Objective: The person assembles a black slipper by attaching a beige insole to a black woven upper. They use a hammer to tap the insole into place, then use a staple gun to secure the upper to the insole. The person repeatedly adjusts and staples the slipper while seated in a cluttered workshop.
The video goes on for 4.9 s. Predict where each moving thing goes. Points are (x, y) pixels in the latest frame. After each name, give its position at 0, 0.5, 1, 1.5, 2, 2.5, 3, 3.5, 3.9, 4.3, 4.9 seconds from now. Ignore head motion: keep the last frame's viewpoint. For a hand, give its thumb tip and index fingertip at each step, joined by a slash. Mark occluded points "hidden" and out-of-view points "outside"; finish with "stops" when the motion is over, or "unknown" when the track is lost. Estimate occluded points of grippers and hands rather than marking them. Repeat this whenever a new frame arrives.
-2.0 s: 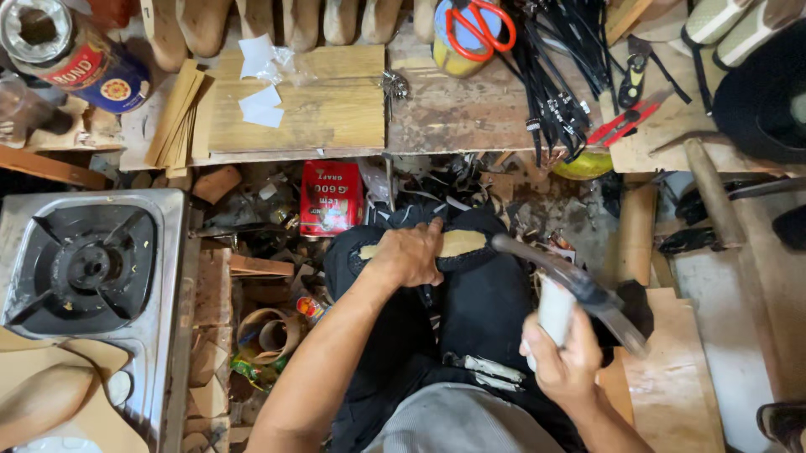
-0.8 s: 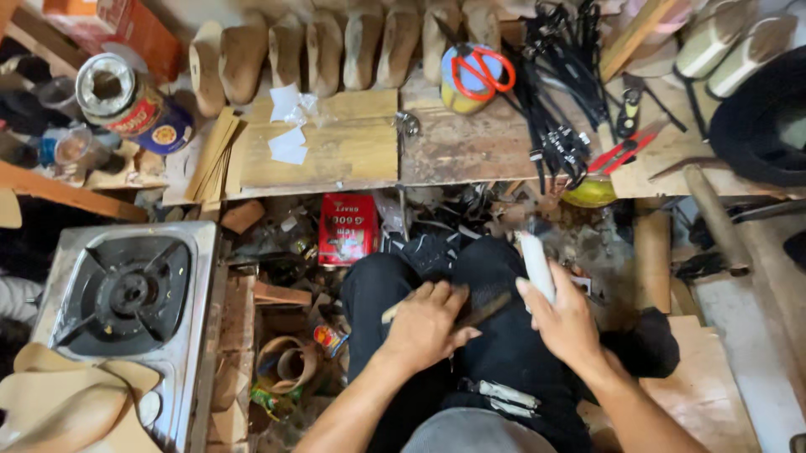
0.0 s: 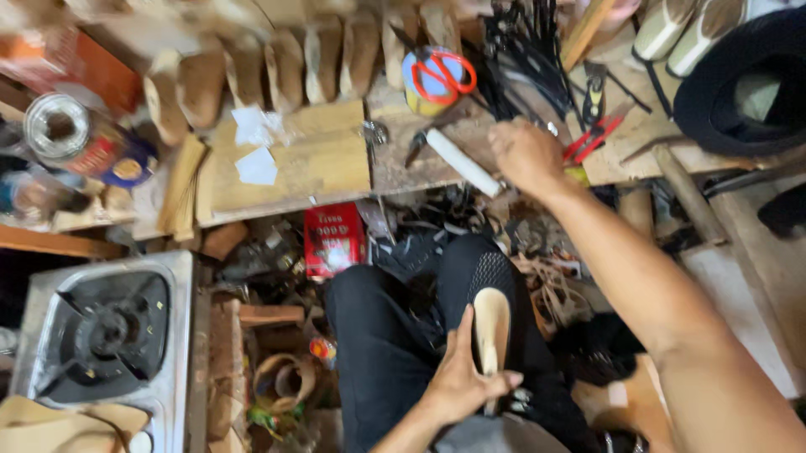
black strap with buckle: hidden hidden (505, 129) (550, 115) (558, 200) (535, 251) (527, 297) (529, 311) (526, 317) (506, 328) (501, 332)
left hand: (517, 383)/(461, 308) (489, 362)/(463, 305) (489, 191)/(487, 163) (520, 105)/(509, 73) (520, 215)/(528, 222) (480, 294)/(492, 269) (471, 305)/(486, 301) (471, 336)/(495, 309) (465, 315)/(477, 318) (469, 327)/(475, 337) (464, 336)/(465, 344)
right hand: (486, 134)/(486, 130) (489, 149)/(504, 141) (501, 118)/(502, 106) (558, 124)/(556, 102) (554, 220)/(546, 205) (522, 263)/(520, 256) (514, 303)/(507, 304) (526, 316)/(515, 316) (549, 315)/(538, 315) (555, 346)/(549, 347) (550, 356)/(543, 355)

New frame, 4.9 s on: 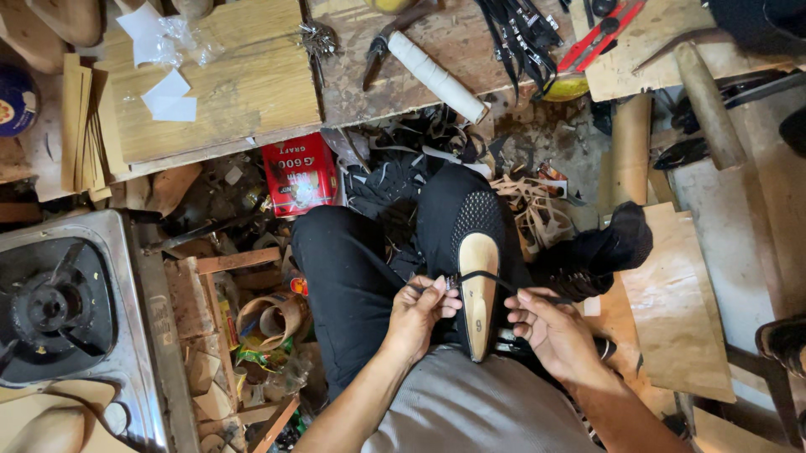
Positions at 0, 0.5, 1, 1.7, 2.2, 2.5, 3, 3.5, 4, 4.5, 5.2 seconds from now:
black woven slipper on a last: (477, 274) (476, 272) (438, 278) (420, 294) (414, 295) (414, 294) (414, 292) (410, 293) (390, 294) (393, 292) (406, 289)
black strap with buckle: (480, 274) (474, 275) (428, 296) (417, 328) (411, 328) (410, 326) (410, 330) (405, 334) (400, 333) (391, 333) (399, 328)
left hand: (440, 281)/(441, 289) (443, 282)/(446, 287) (420, 283)/(440, 277) (409, 290)/(438, 293) (404, 289)/(436, 292) (402, 288)/(434, 290) (402, 286)/(435, 289) (402, 286)/(436, 294) (387, 290)/(420, 295) (390, 288)/(423, 295) (400, 283)/(433, 290)
right hand: (530, 296)/(523, 294) (512, 301)/(508, 298) (470, 308)/(472, 305) (476, 329)/(467, 330) (464, 338)/(460, 342) (456, 337)/(453, 339) (455, 337)/(454, 336) (455, 338)/(453, 337) (454, 327)/(451, 332) (444, 335)/(444, 340) (452, 330)/(456, 328)

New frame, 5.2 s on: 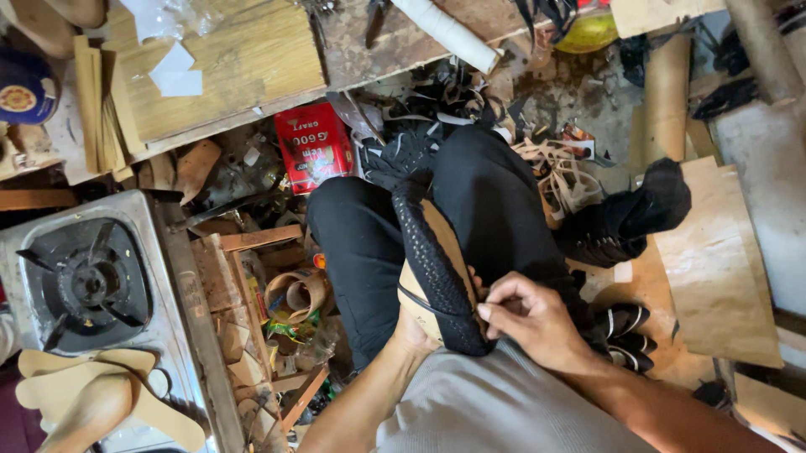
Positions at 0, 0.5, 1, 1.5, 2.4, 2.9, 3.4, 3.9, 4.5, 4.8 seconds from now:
black woven slipper on a last: (437, 269) (519, 210) (525, 213) (513, 182) (390, 210) (384, 216) (388, 216) stops
black strap with buckle: (431, 308) (513, 240) (524, 234) (449, 237) hidden hidden hidden (368, 227) stops
left hand: (430, 263)/(465, 269) (473, 240)/(469, 245) (489, 241)/(482, 240) (464, 255)/(447, 208) (385, 242)/(365, 206) (382, 242)/(363, 202) (361, 247)/(362, 202) (361, 238)/(364, 207) stops
right hand: (487, 309)/(490, 307) (514, 255)/(500, 224) (550, 231)/(520, 219) (503, 242)/(506, 194) (364, 218)/(364, 211) (376, 232)/(373, 227) (379, 232)/(373, 226) (380, 233)/(375, 226) (381, 230)/(377, 223) (381, 227)/(379, 212)

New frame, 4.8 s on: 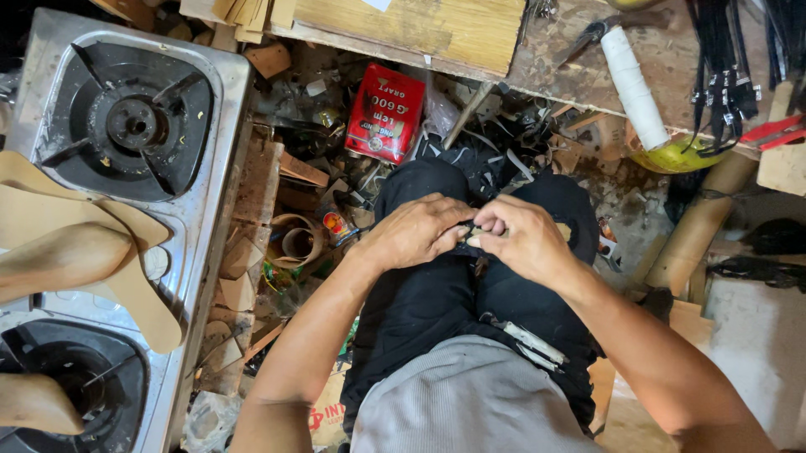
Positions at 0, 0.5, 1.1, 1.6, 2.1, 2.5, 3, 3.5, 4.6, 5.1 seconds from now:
hammer with white-wrapped handle: (627, 77) (627, 77) (627, 77) (627, 77) (627, 77) (620, 62) (696, 263) (535, 300) (563, 261) (568, 250)
left hand: (458, 238)/(473, 213) (462, 237)/(472, 213) (458, 245)/(459, 234) (457, 247)/(457, 232) (465, 270)/(460, 247) (461, 267)/(461, 219) (459, 262)/(446, 199) (463, 266)/(452, 207) (399, 103)/(384, 83) outside
right hand: (477, 239)/(482, 225) (473, 242)/(480, 219) (476, 241)/(480, 221) (472, 246)/(477, 224) (487, 231)/(492, 215) (599, 105)/(629, 66) (643, 270)/(646, 252) (521, 314)/(521, 302) (545, 283)/(562, 255) (548, 260)/(565, 235)

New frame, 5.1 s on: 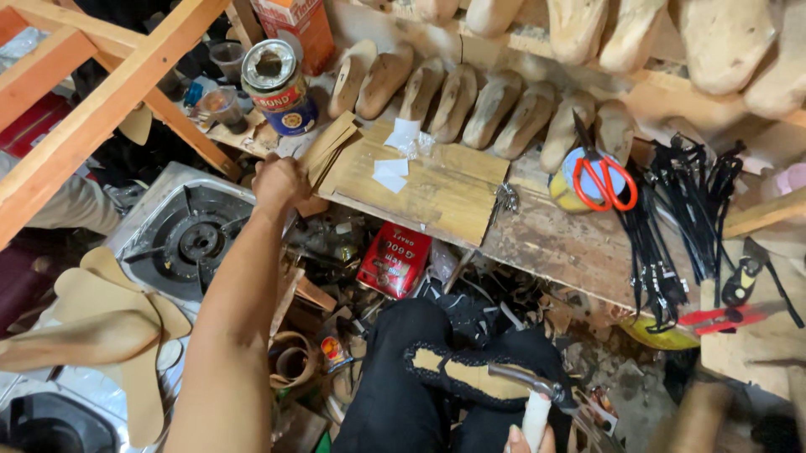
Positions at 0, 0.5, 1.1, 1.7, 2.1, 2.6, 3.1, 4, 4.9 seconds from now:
hammer with white-wrapped handle: (538, 409) (538, 407) (564, 426) (555, 397) (553, 395) outside (536, 446) outside (592, 327)
black woven slipper on a last: (475, 375) (475, 375) (475, 375) (475, 390) (474, 388) (475, 387) (474, 386) (480, 392) (485, 396)
tan cardboard strip: hidden (325, 147) (482, 436) (473, 392) (470, 391) (473, 389) (466, 390) (472, 393) (484, 400)
left hand: (313, 167)/(302, 161) (308, 155)/(300, 153) (429, 438)/(435, 424) (413, 379)/(420, 352) (431, 379)/(421, 350) (434, 373)/(423, 350) (433, 372)/(422, 349) (412, 368)/(424, 351) (478, 440)/(508, 405)
right hand: (513, 415)/(531, 392) (507, 410)/(523, 389) (527, 447)/(546, 418) (526, 407)/(541, 386) (524, 404)/(540, 383) (524, 452)/(541, 427) outside outside (580, 342)/(604, 309)

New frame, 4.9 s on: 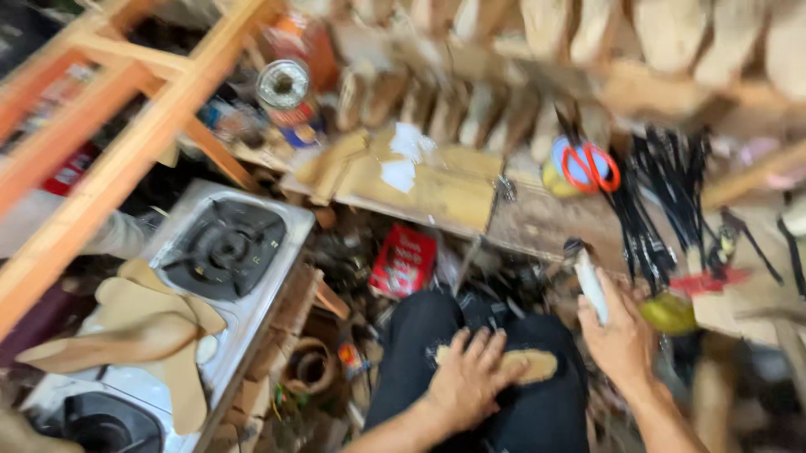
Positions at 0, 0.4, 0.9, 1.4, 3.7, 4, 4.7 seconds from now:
hammer with white-wrapped handle: (589, 279) (583, 235) (599, 248) stops
black woven slipper on a last: (501, 365) (495, 328) (479, 294) (486, 307) outside outside hidden
black strap with buckle: hidden hidden (484, 310) (487, 322) outside hidden hidden
tan cardboard strip: (501, 362) (490, 326) hidden hidden hidden hidden hidden
wooden shoe last: hidden hidden hidden hidden outside outside (490, 340)
left hand: (499, 400)/(523, 363) (487, 353)/(500, 318) (425, 251)/(485, 245) (441, 245)/(506, 257) unknown
right hand: (581, 300)/(599, 268) (582, 260)/(590, 234) (483, 370)/(514, 326) (481, 381)/(517, 335) outside outside (547, 373)/(551, 342)

